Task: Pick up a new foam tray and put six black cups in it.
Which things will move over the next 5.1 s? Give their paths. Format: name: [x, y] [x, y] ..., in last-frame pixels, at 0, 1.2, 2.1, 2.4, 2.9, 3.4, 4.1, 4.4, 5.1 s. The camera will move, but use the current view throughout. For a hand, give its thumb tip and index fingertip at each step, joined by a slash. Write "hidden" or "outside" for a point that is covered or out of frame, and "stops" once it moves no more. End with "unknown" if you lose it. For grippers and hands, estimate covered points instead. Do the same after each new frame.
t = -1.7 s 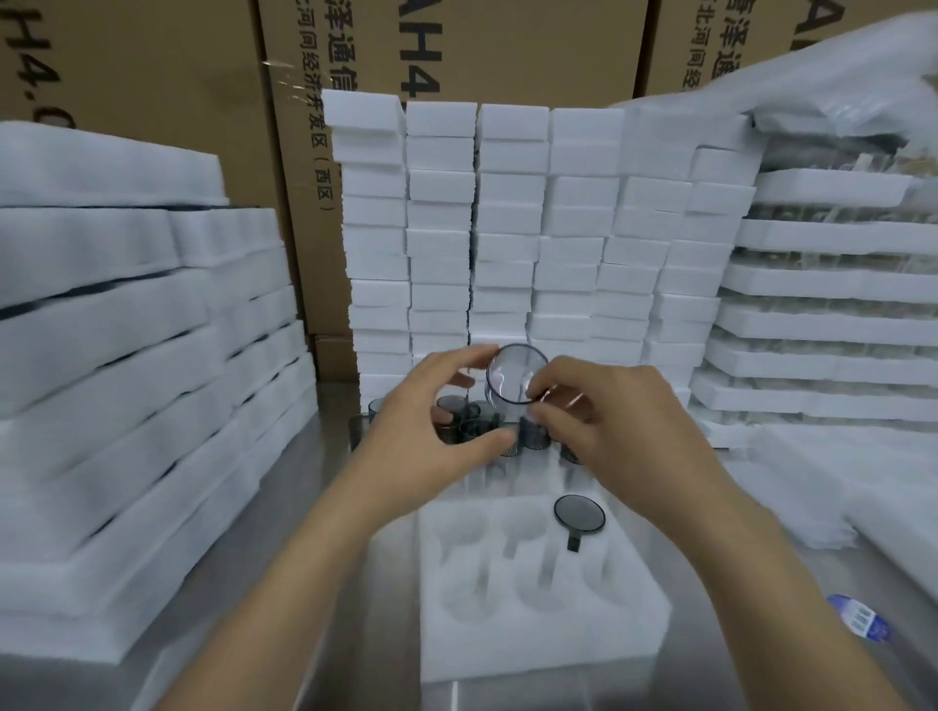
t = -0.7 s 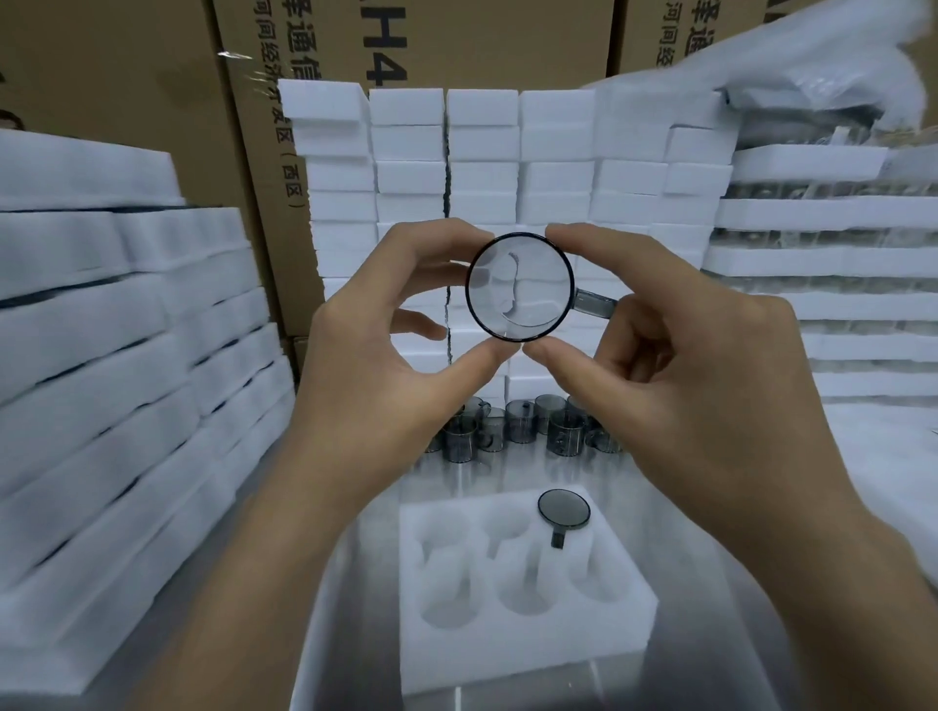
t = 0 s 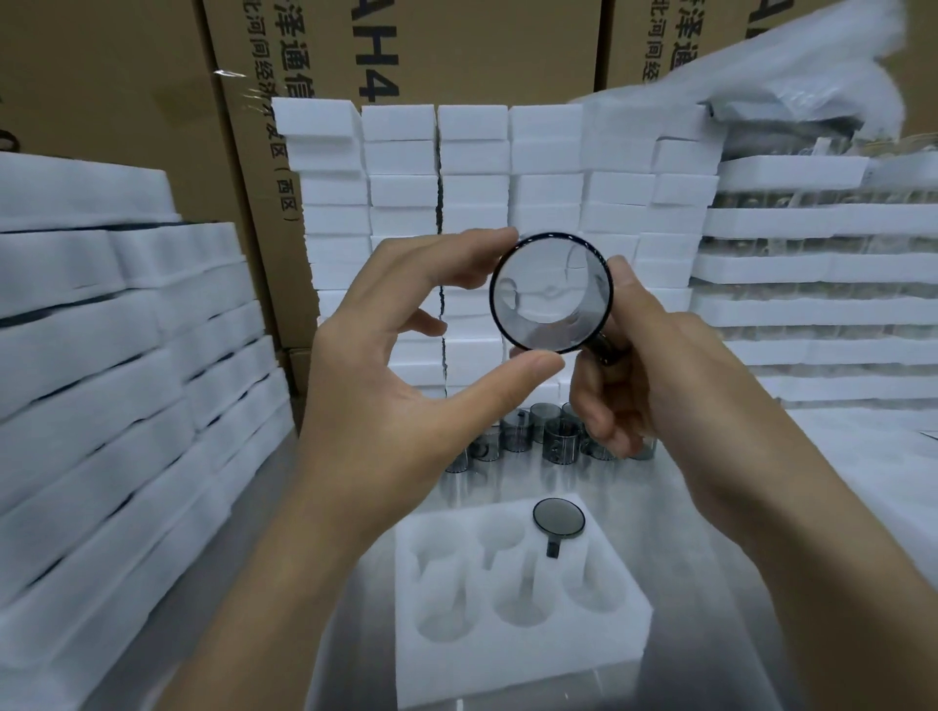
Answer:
smoky black glass cup: [551, 293] [499, 308] [543, 328] [531, 332] [508, 410] [519, 557] [595, 566] [591, 566] [595, 582]
left hand: [547, 349]/[502, 233] [522, 362]/[467, 249] [523, 384]/[497, 281] [516, 395]/[513, 303] [523, 423]/[512, 370] [548, 592]/[533, 512] [642, 617]/[583, 536] [644, 598]/[578, 537] [625, 597]/[562, 557]
right hand: [615, 249]/[574, 404] [525, 379]/[557, 304] [524, 390]/[541, 263] [531, 388]/[547, 293] [514, 461]/[500, 347] [542, 495]/[536, 441] [570, 465]/[562, 426] [572, 468]/[565, 429] [606, 495]/[598, 480]

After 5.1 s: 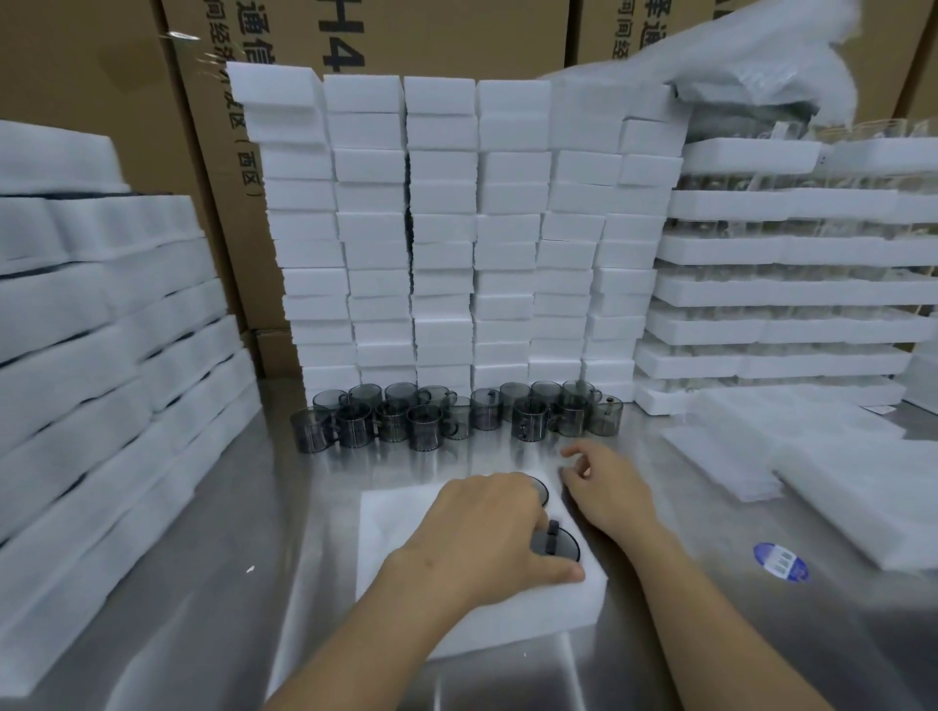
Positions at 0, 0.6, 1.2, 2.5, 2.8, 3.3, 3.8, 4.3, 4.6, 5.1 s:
smoky black glass cup: [604, 416] [607, 419] [622, 445] [488, 524] [480, 518] [488, 511] [425, 519] [440, 532] [428, 523] [426, 559]
left hand: [581, 561]/[522, 526] [294, 474]/[311, 502] [353, 544]/[363, 555] [465, 583]/[415, 503] [465, 578]/[410, 489] [463, 582]/[405, 490] [380, 540]/[395, 494] [401, 521]/[455, 552] [383, 512]/[457, 544] [378, 497]/[468, 541]
right hand: [571, 470]/[563, 455] [602, 434]/[610, 420] [604, 471]/[612, 467] [543, 512]/[497, 529] [540, 503]/[508, 498] [536, 505]/[517, 453] [439, 569]/[469, 474] [454, 551]/[467, 471] [462, 556]/[469, 475] [456, 543]/[431, 554]

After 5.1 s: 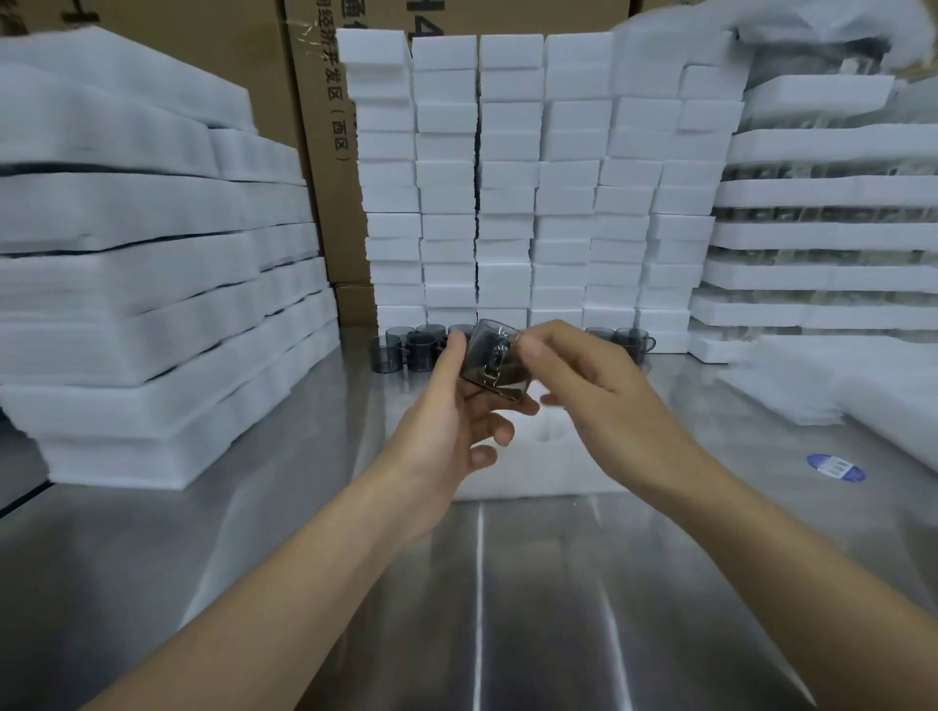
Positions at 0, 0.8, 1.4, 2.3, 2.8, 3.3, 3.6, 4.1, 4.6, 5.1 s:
white six-slot foam tray: [520, 443] [524, 420] [523, 419] [521, 427] [524, 455] stops
smoky black glass cup: [498, 359] [566, 352] [538, 354] [527, 366] [521, 400] stops
smoky black glass cup: [385, 355] [385, 355] [385, 355] [385, 355] [385, 355] [385, 355] [385, 355] [380, 360] [395, 377] [505, 259]
smoky black glass cup: [585, 380] [604, 367] hidden hidden hidden [583, 401] stops
left hand: [458, 326]/[531, 367] [493, 461]/[466, 358] [492, 474]/[475, 380] [460, 442]/[464, 373] [454, 443]/[470, 404] [433, 390]/[437, 373] [384, 383]/[376, 355] [398, 370]/[378, 350] [408, 398]/[381, 367] [512, 290]/[470, 226]
right hand: [524, 339]/[502, 360] [558, 370]/[550, 360] [542, 380]/[533, 378] [536, 392]/[530, 332] [496, 427]/[503, 382] [493, 427]/[504, 413] [503, 425]/[509, 417] [505, 426]/[503, 419] stops

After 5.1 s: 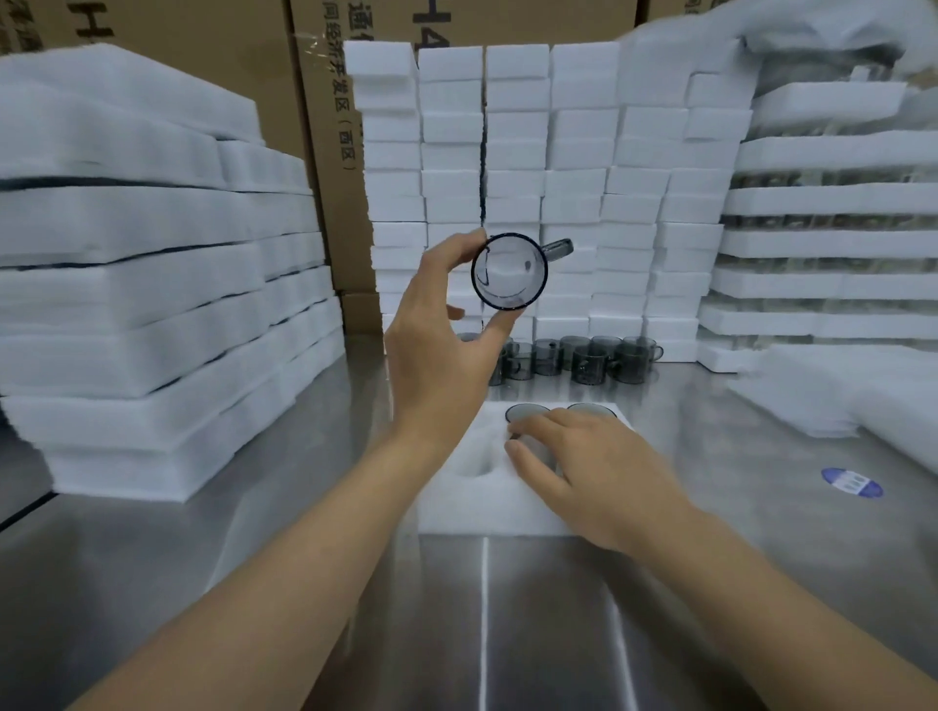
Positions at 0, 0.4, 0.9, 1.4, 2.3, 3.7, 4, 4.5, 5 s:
white six-slot foam tray: [531, 469] [531, 469] [531, 469] [531, 469] [531, 469] [565, 481] [595, 498] [599, 507] [599, 507]
smoky black glass cup: [510, 271] [505, 250] [510, 270] [535, 345] [566, 361] [541, 402] [546, 399] [530, 416] [520, 422]
left hand: [518, 302]/[475, 238] [486, 243]/[524, 275] [470, 253]/[536, 299] [548, 348]/[523, 336] [567, 389]/[563, 325] [484, 414]/[501, 411] [496, 413]/[516, 421] [508, 381]/[530, 394] [503, 376]/[526, 398]
right hand: [516, 438]/[510, 435] [514, 439]/[513, 436] [514, 438]/[515, 436] [561, 406]/[585, 321] [581, 387]/[586, 321] [547, 434]/[542, 365] [557, 433]/[550, 363] [555, 434]/[532, 363] [533, 429]/[534, 377]

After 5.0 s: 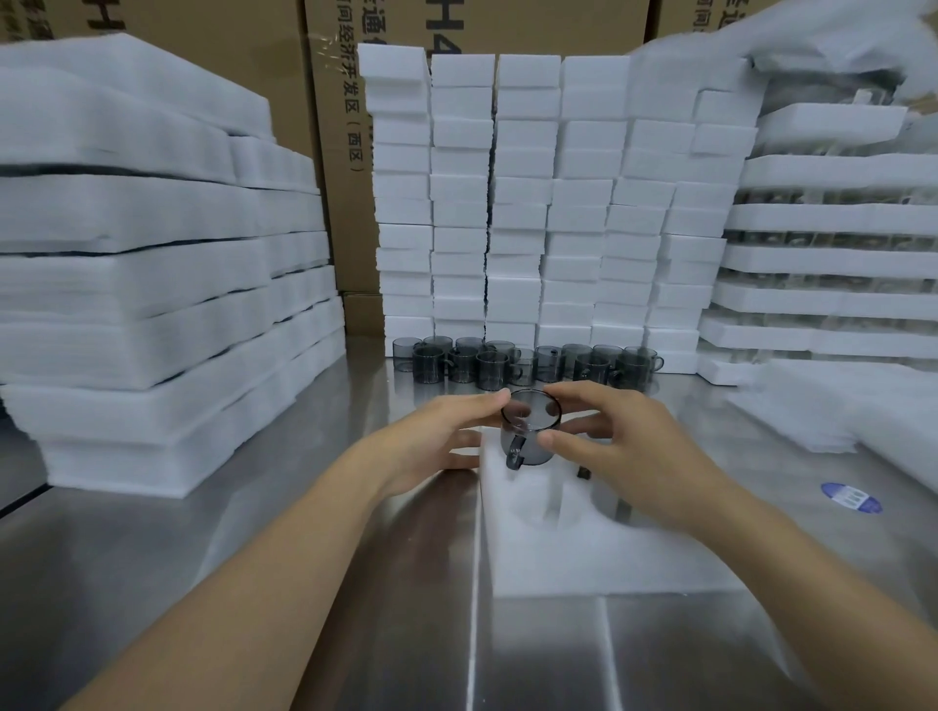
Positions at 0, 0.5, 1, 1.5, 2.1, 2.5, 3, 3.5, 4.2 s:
white six-slot foam tray: [604, 515] [604, 515] [604, 515] [604, 515] [555, 467] [558, 470] stops
smoky black glass cup: [529, 427] [527, 437] [526, 448] [496, 415] stops
smoky black glass cup: [428, 364] [428, 364] [428, 364] [428, 364] [428, 364] [427, 364] [466, 315] [520, 218] [523, 262]
smoky black glass cup: hidden hidden hidden hidden [631, 434] [613, 423] stops
left hand: [510, 380]/[531, 404] [514, 397]/[530, 420] [511, 428]/[526, 422] [511, 421]/[516, 434] [419, 379]/[420, 351] [430, 374]/[423, 365] [477, 340]/[454, 289] [534, 261]/[483, 202] [509, 242]/[547, 304]
right hand: [540, 434]/[541, 383] [536, 436]/[536, 402] [530, 443]/[539, 437] [540, 461]/[550, 423] [521, 500]/[499, 433] [535, 508]/[504, 458] [536, 517]/[509, 467] [532, 511]/[513, 469] [534, 511]/[516, 474]

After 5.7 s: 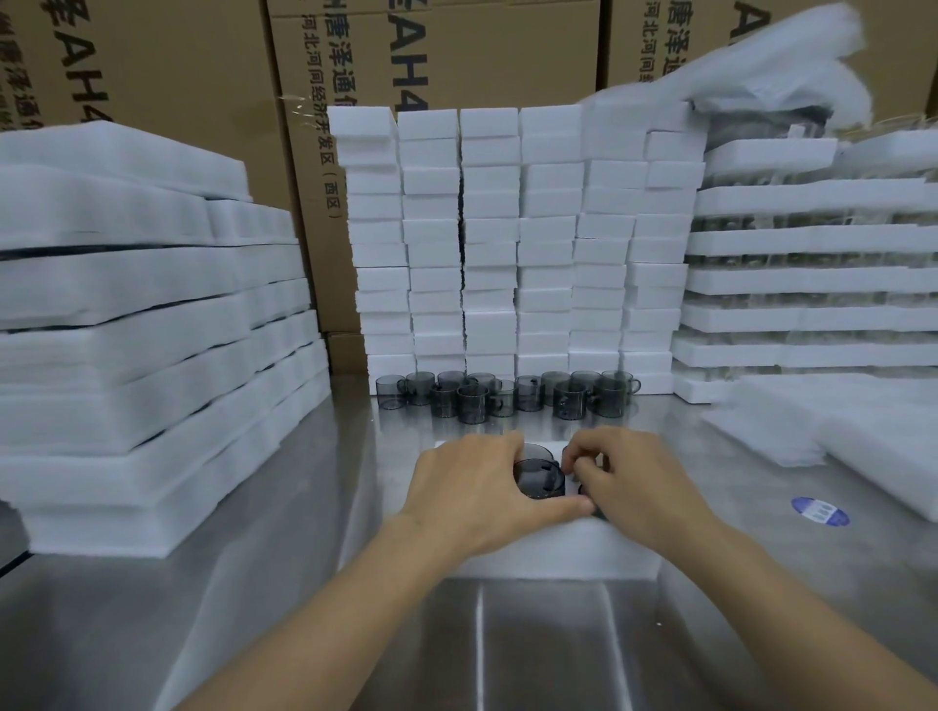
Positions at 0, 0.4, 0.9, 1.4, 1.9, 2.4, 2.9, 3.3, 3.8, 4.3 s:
smoky black glass cup: [538, 475] [538, 492] [539, 499] stops
smoky black glass cup: [472, 405] [472, 405] [472, 405] [472, 405] [478, 392] [464, 395] [403, 428] [409, 455] [477, 308] [480, 291]
left hand: [596, 499]/[512, 479] [572, 489]/[540, 471] [556, 497]/[517, 518] [563, 508]/[539, 483] [489, 389]/[484, 375] [480, 402]/[477, 396] [413, 428]/[408, 425] [433, 471]/[409, 453] [485, 332]/[438, 265] [447, 270]/[523, 318]
right hand: [584, 465]/[568, 474] [579, 463]/[555, 472] [573, 470]/[546, 481] [563, 473]/[548, 482] [619, 458]/[612, 456] [617, 466]/[615, 469] [619, 470]/[615, 471] [626, 478]/[620, 485] stops

